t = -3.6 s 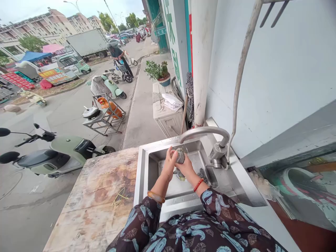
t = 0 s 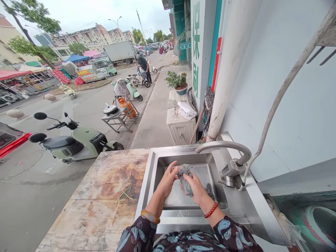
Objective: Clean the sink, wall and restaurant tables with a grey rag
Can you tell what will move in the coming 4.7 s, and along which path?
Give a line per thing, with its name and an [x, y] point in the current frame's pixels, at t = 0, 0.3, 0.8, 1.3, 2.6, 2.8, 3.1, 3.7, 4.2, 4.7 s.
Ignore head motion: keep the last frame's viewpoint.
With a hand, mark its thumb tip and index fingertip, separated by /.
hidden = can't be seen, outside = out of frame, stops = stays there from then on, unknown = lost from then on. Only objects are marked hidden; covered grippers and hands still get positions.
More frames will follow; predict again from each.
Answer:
grey rag: [185, 178] [176, 183] [176, 180] [171, 172] [149, 194] [151, 194] [143, 201] [106, 219] [138, 193] [161, 177]
left hand: [179, 167]/[179, 161] [174, 173]/[181, 159] [178, 172]/[179, 172] [174, 172]/[173, 170] [146, 177]/[148, 185] [145, 177]/[147, 184] [141, 180]/[143, 187] [91, 195]/[120, 184] [143, 181]/[145, 181] [161, 170]/[162, 169]

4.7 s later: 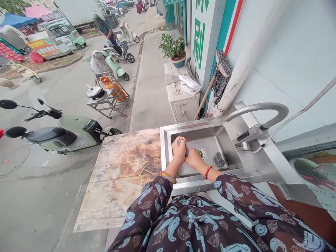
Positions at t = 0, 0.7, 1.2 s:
grey rag: [184, 148] [225, 172] [176, 184]
left hand: [185, 142]/[185, 141] [168, 165]/[168, 166] [167, 171]/[168, 170]
right hand: [183, 156]/[183, 153] [225, 177]/[221, 169] [189, 200]/[181, 200]

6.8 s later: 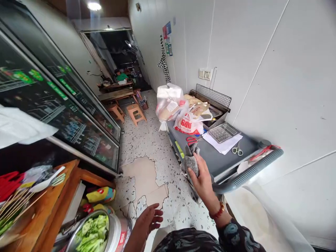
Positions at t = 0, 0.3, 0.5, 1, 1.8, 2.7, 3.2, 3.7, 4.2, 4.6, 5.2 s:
grey rag: [191, 162] [192, 152] [190, 149] [203, 152] [196, 145] [196, 145] [196, 145] [196, 145] [196, 145] [196, 145] [197, 141]
grey calculator: [223, 132] [223, 132] [223, 132] [223, 132] [223, 132] [224, 130] [225, 128] [260, 131] [241, 134] [225, 130] [224, 133]
left hand: [154, 208]/[159, 206] [159, 167]/[163, 171] [158, 150]/[162, 156] [155, 138]/[158, 143] [177, 127]/[178, 131] [199, 126]/[199, 131] [197, 126]/[197, 131] [196, 128]/[196, 133] stops
right hand: [191, 169]/[193, 156] [189, 160]/[189, 152] [189, 155]/[189, 148] [202, 157]/[207, 151] [217, 135]/[221, 134] unknown

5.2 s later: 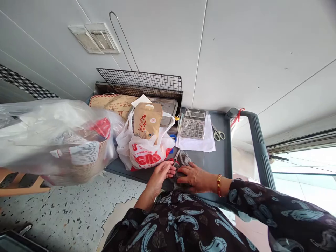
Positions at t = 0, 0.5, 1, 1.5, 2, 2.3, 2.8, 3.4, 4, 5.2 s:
grey rag: [182, 167] [206, 158] [193, 163] [166, 187] [153, 180] [131, 178] [124, 172] [103, 198] [109, 184] outside
clear plastic bag of takeaway containers: [58, 141] [58, 141] [58, 141] [58, 141] [58, 141] [58, 141] [58, 141] [58, 141] [65, 150] [25, 159]
left hand: [171, 163]/[173, 164] [169, 168]/[171, 168] [171, 169]/[171, 165] [151, 179]/[154, 177] [111, 207]/[121, 203] [67, 234]/[84, 226] outside outside/[31, 246] [56, 186]/[62, 177] outside
right hand: [186, 193]/[176, 184] [208, 168]/[206, 157] [203, 176]/[192, 171] [170, 200]/[159, 199] [156, 195]/[141, 191] [133, 187]/[120, 184] [118, 184]/[110, 176] [94, 208]/[81, 203] [96, 185]/[107, 162] outside

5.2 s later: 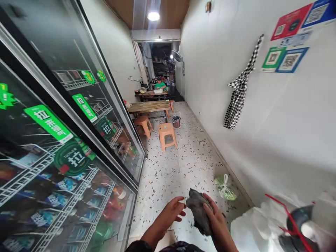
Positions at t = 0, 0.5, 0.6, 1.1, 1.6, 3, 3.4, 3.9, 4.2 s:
grey rag: [200, 211] [187, 159] [191, 154] [188, 140] [173, 127] [153, 105] [150, 102] [148, 102] [141, 102]
left hand: [186, 204]/[186, 199] [188, 158]/[186, 157] [194, 152]/[193, 151] [190, 138]/[192, 140] [174, 122]/[176, 125] [154, 102]/[155, 106] [149, 100]/[149, 102] [146, 101]/[146, 102] [137, 102]/[137, 104]
right hand: [206, 203]/[202, 194] [194, 157]/[194, 151] [201, 154]/[203, 149] [192, 137]/[191, 142] [179, 124]/[179, 129] [156, 103]/[157, 107] [150, 99]/[150, 103] [149, 100]/[150, 103] [142, 100]/[144, 102]

